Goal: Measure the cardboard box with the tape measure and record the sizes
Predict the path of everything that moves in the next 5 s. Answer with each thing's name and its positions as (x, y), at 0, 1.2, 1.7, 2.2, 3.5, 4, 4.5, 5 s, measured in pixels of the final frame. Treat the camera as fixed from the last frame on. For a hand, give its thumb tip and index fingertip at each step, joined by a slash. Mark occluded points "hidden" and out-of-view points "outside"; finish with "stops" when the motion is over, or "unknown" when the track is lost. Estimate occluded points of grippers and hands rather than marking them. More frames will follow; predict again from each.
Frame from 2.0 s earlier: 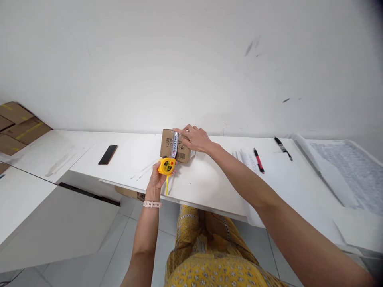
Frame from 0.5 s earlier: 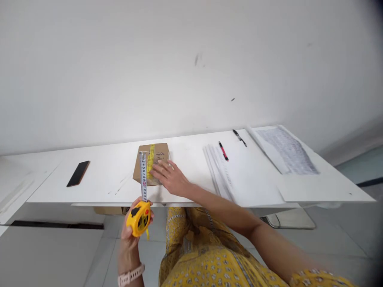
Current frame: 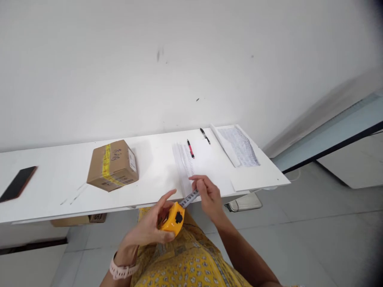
yellow tape measure: (174, 219) (186, 165) stops
red pen: (190, 148) (200, 137) stops
left hand: (176, 236)/(177, 192) (191, 153)/(191, 150) (188, 153)/(191, 149) stops
right hand: (197, 182)/(188, 180) (194, 133)/(193, 138) (189, 138)/(192, 141) (190, 139)/(195, 143) stops

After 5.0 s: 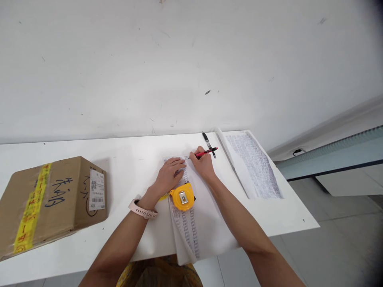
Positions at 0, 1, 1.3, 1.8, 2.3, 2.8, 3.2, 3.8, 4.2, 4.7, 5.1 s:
yellow tape measure: (183, 197) (183, 197) (186, 196) outside outside outside outside hidden outside outside outside
red pen: (204, 152) (187, 172) stops
left hand: (182, 171)/(188, 169) (186, 178)/(185, 170) (193, 208)/(189, 187) outside outside unknown
right hand: (191, 153)/(197, 158) (205, 157)/(194, 151) (204, 155)/(194, 150) outside (37, 149)/(64, 148) (20, 183)/(45, 185) (28, 186)/(53, 188) (25, 211)/(62, 210) (42, 279)/(77, 255) (35, 263)/(68, 237) (54, 251)/(81, 233)

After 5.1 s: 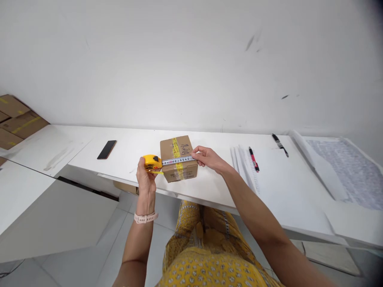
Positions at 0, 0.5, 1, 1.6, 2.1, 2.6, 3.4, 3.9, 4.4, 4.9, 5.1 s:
cardboard box with yellow tape: (178, 158) (178, 158) (178, 158) (179, 159) (188, 174) (186, 175) (187, 166) (187, 165) (177, 157) (179, 154) (179, 154)
yellow tape measure: (152, 163) (151, 165) (189, 225) (158, 184) (154, 192) (185, 199) (183, 211) (181, 211) (193, 220) (252, 225) (256, 204)
left hand: (144, 157)/(149, 158) (143, 158)/(147, 159) (190, 244)/(192, 201) (156, 183)/(158, 175) (153, 197)/(153, 176) (185, 200)/(188, 183) (182, 219)/(186, 194) (179, 223)/(185, 194) (196, 241)/(196, 199) (248, 243)/(253, 196) (262, 218)/(255, 173)
right hand: (191, 154)/(193, 157) (191, 154)/(194, 157) (203, 178)/(209, 182) (190, 169)/(191, 147) (196, 162)/(196, 155) (196, 159)/(185, 149) (197, 149)/(185, 145) (198, 148)/(188, 144) (188, 173)/(181, 168) (318, 187)/(296, 183) (291, 191)/(277, 185)

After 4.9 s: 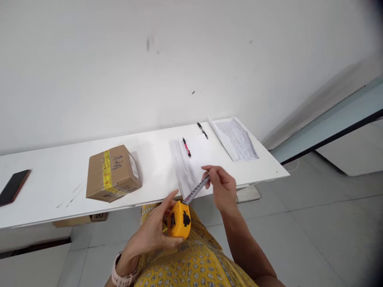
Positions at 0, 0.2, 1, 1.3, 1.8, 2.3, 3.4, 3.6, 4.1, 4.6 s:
yellow tape measure: (179, 220) (182, 197) (159, 149) stops
red pen: (186, 147) (186, 147) (185, 146) (200, 127) (197, 137) stops
left hand: (179, 238)/(179, 192) (185, 210)/(175, 171) (162, 148)/(158, 138) (188, 148)/(194, 149) (182, 155)/(184, 153) (192, 160)/(188, 148) unknown
right hand: (208, 170)/(199, 171) (199, 178)/(193, 175) (185, 140)/(180, 140) (197, 129)/(197, 126) (190, 130)/(187, 134) (188, 134)/(192, 138) (187, 138)/(192, 140) stops

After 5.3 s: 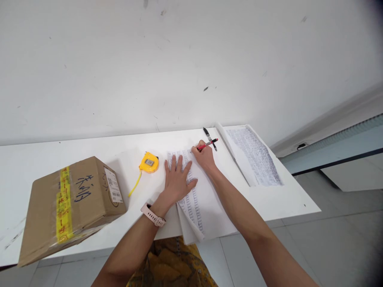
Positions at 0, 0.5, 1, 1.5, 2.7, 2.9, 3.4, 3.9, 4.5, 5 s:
yellow tape measure: (150, 163) (150, 163) (150, 163) (142, 160) outside outside outside outside outside outside
red pen: (206, 145) (205, 145) (198, 156) (194, 164) stops
right hand: (194, 148)/(199, 151) (194, 149)/(199, 151) (199, 152)/(192, 150) (201, 157)/(194, 150) (33, 168)/(59, 172) (41, 175)/(63, 178) (47, 185)/(70, 183) (59, 181)/(71, 180) (80, 202)/(104, 194) (85, 214)/(107, 212)

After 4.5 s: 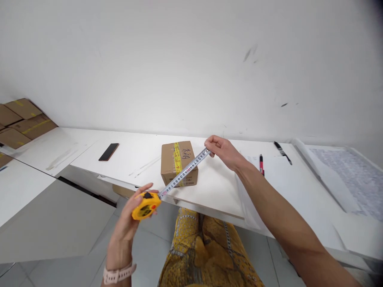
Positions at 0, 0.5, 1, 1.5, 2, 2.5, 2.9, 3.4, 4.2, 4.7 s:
cardboard box with yellow tape: (179, 163) (179, 163) (179, 163) (179, 163) (179, 163) (179, 163) (178, 163) (185, 180) (208, 177) (208, 188)
yellow tape measure: (147, 206) (151, 163) (148, 171) (146, 169) (148, 172) (156, 220) (152, 194) (151, 201) (171, 198) (193, 227)
left hand: (145, 196)/(153, 185) (147, 154)/(152, 158) (145, 161)/(152, 163) (145, 160)/(153, 162) (147, 168)/(154, 163) (151, 231)/(166, 203) (151, 195)/(153, 184) (149, 204)/(153, 185) (170, 203)/(172, 183) (200, 234)/(199, 205)
right hand: (202, 142)/(206, 147) (196, 154)/(200, 161) (189, 155)/(193, 159) (190, 158)/(194, 161) (192, 159)/(196, 164) (189, 166)/(193, 172) (203, 166)/(194, 161) (200, 182)/(202, 161) (221, 172)/(229, 153) (221, 184)/(225, 164)

